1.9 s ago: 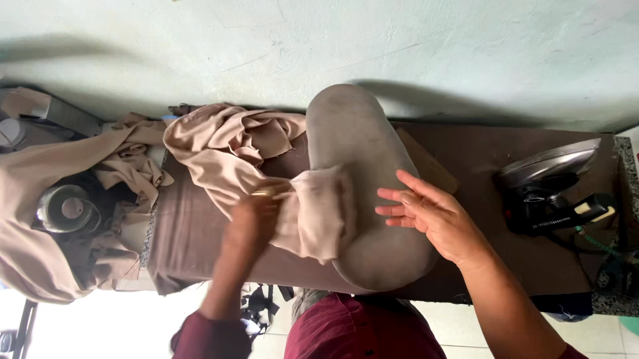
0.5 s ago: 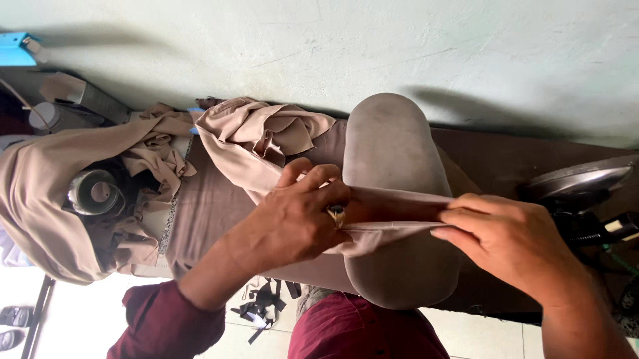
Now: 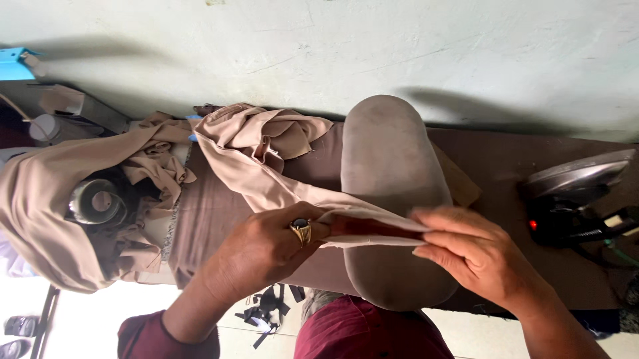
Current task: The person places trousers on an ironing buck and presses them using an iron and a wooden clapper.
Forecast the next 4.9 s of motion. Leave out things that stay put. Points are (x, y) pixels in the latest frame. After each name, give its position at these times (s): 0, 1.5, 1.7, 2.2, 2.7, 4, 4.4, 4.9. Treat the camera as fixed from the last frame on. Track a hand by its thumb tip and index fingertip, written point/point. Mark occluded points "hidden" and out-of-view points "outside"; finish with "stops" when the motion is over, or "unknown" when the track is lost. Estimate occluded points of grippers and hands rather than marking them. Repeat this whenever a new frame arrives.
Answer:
beige trousers: (270, 175) (257, 192) (276, 194) stops
black and steel steam iron: (579, 199) (579, 199) (579, 199) (579, 199) (579, 199) (577, 198) (481, 230) (416, 207)
left hand: (325, 233)/(327, 228) (297, 187)/(311, 175) (401, 168)/(404, 162) (392, 186)/(393, 178) (393, 220)/(398, 179) (403, 240)/(398, 202) (382, 241)/(364, 181) (358, 238)/(343, 190)
right hand: (418, 252)/(420, 235) (365, 296)/(361, 285) (398, 258)/(395, 252) (394, 261)/(395, 211) (396, 252)/(393, 178) (570, 208)/(585, 213) (465, 181)/(490, 198) (398, 151)/(432, 174)

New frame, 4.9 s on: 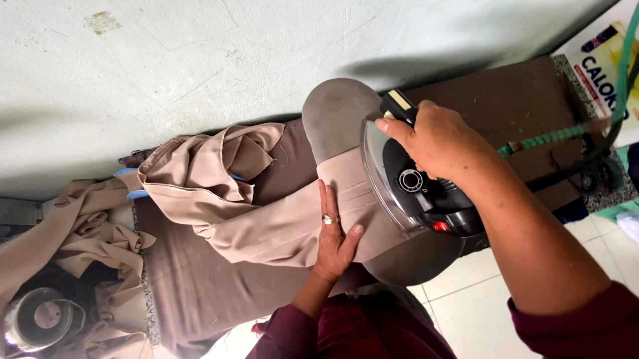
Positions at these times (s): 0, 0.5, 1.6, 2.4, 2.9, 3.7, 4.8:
black and steel steam iron: (414, 175) (378, 215) (394, 167) (425, 209) (423, 204) (409, 127) (490, 108)
wooden clapper block: (424, 132) (424, 132) hidden hidden hidden (412, 271) (405, 165)
left hand: (363, 226)/(329, 185) (358, 266)/(334, 241) (448, 271)/(426, 241) (490, 209)/(488, 193) (474, 217)/(463, 203) (424, 258)/(372, 227) (413, 160)/(387, 125)
right hand: (380, 125)/(416, 136) (330, 181)/(365, 174) (336, 130)/(389, 148) (387, 247)/(394, 205) (387, 246)/(393, 200) (347, 113)/(370, 94) (492, 118)/(506, 116)

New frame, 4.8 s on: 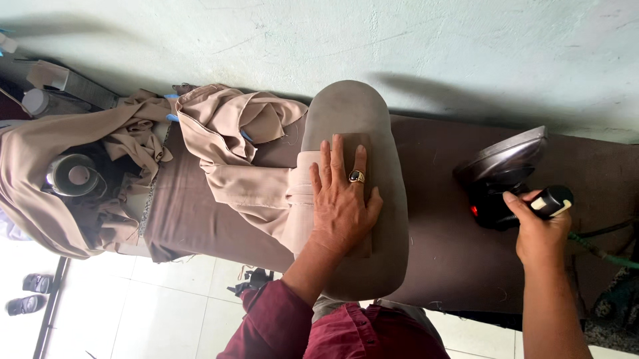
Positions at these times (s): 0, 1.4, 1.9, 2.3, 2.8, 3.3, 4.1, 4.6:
beige trousers: (250, 172) (257, 177) (278, 116) (263, 179) (248, 174) stops
black and steel steam iron: (509, 182) (499, 182) (499, 182) (499, 182) (499, 182) (495, 171) (357, 187) (347, 235)
wooden clapper block: (356, 194) (178, 209) stops
left hand: (373, 194)/(361, 151) (299, 179)/(308, 163) (230, 156)/(233, 143) (250, 238)/(261, 223) (345, 170)/(355, 149) (309, 214)/(312, 204) (320, 212)/(311, 175) (219, 207)/(203, 185)
right hand: (509, 193)/(524, 198) (350, 170)/(353, 166) (363, 157)/(370, 156) (360, 248)/(365, 249) (325, 235)/(347, 186) (489, 183)/(499, 187) (331, 128)/(362, 148) (328, 180)/(362, 207)

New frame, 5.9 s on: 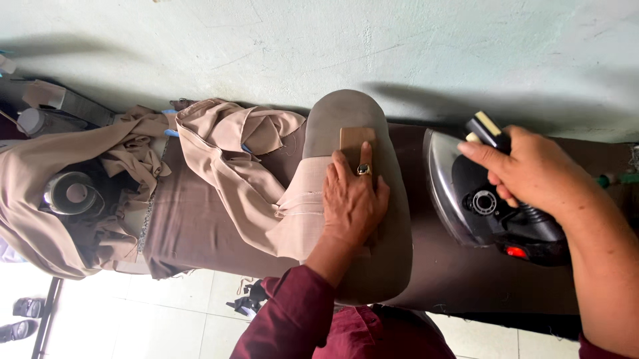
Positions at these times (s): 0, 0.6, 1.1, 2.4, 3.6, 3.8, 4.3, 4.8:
beige trousers: (248, 184) (248, 184) (248, 184) (248, 184) (230, 202) (265, 195) (113, 217) (88, 171)
black and steel steam iron: (489, 194) (373, 196) (381, 242) (503, 174) stops
wooden clapper block: (356, 182) (351, 280) (262, 328) hidden (165, 229) stops
gray padded oval ironing buck: (357, 196) (357, 196) (357, 196) (357, 196) (360, 239) (363, 228) (359, 226) (214, 114)
left hand: (379, 182)/(364, 144) (363, 301)/(364, 268) (273, 330)/(249, 297) (238, 226)/(235, 215) (305, 212)/(263, 216) (307, 178)/(270, 187) (185, 211)/(161, 117) outside/(250, 339)
right hand: (464, 145)/(486, 165) (342, 189)/(344, 183) (342, 318)/(358, 268) (508, 202)/(527, 203) (387, 209)/(380, 204) (389, 188)/(388, 166) (432, 230)/(430, 224) (287, 91)/(301, 98)

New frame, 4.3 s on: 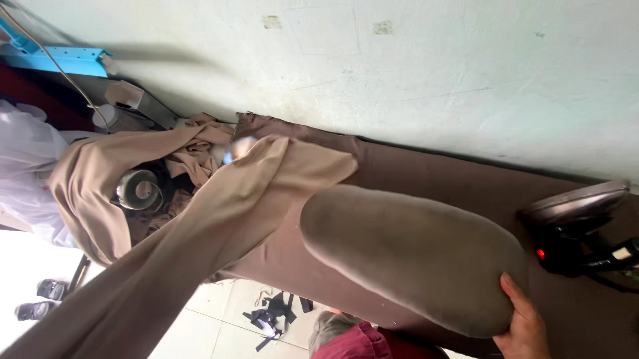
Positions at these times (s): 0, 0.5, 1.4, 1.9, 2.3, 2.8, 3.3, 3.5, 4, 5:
beige trousers: (205, 224) (196, 179) (349, 253) (361, 251) (367, 262) (373, 267) (379, 272) (368, 271) (319, 221) (338, 236)
wooden clapper block: (215, 235) (215, 235) (215, 235) (215, 235) (215, 235) (226, 220) (280, 189) stops
gray padded oval ironing buck: (414, 259) (280, 132) (259, 135) (270, 139) (255, 128) stops
left hand: (286, 230)/(279, 139) outside (244, 285)/(225, 285) (271, 152)/(266, 159) (249, 207)/(243, 201) (211, 251)/(211, 242) (234, 272)/(235, 283) (271, 282)/(274, 287) (228, 195)/(220, 209) (236, 268)/(231, 266)
right hand: (503, 276)/(496, 268) (368, 120)/(371, 127) (595, 266)/(631, 274) (473, 286)/(495, 271) (523, 301)/(543, 289) unknown

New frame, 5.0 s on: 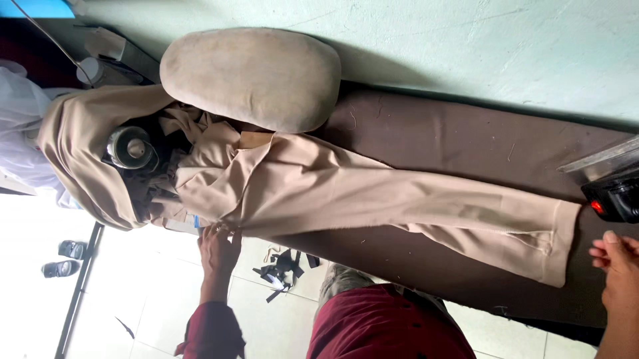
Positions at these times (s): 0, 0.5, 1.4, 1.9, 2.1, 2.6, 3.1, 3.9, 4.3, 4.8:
beige trousers: (344, 194) (352, 199) (343, 234) (315, 169) (330, 203) (321, 220) (329, 222) (335, 209) (330, 218) (333, 215)
left hand: (240, 227)/(235, 225) (272, 190)/(267, 188) (180, 190)/(169, 184) (163, 196)/(170, 199) (226, 223)/(227, 221) (217, 231)/(231, 220) (265, 186)/(259, 182) (282, 203)/(249, 190) (247, 213)/(240, 200) (271, 160)/(264, 163)
right hand: (603, 227)/(603, 231) outside (636, 262)/outside (594, 252)/(602, 253) (530, 269)/(536, 266) (527, 270)/(533, 273) (534, 245)/(532, 243) (524, 244)/(535, 266) (518, 263)/(535, 281) (526, 226)/(538, 236)

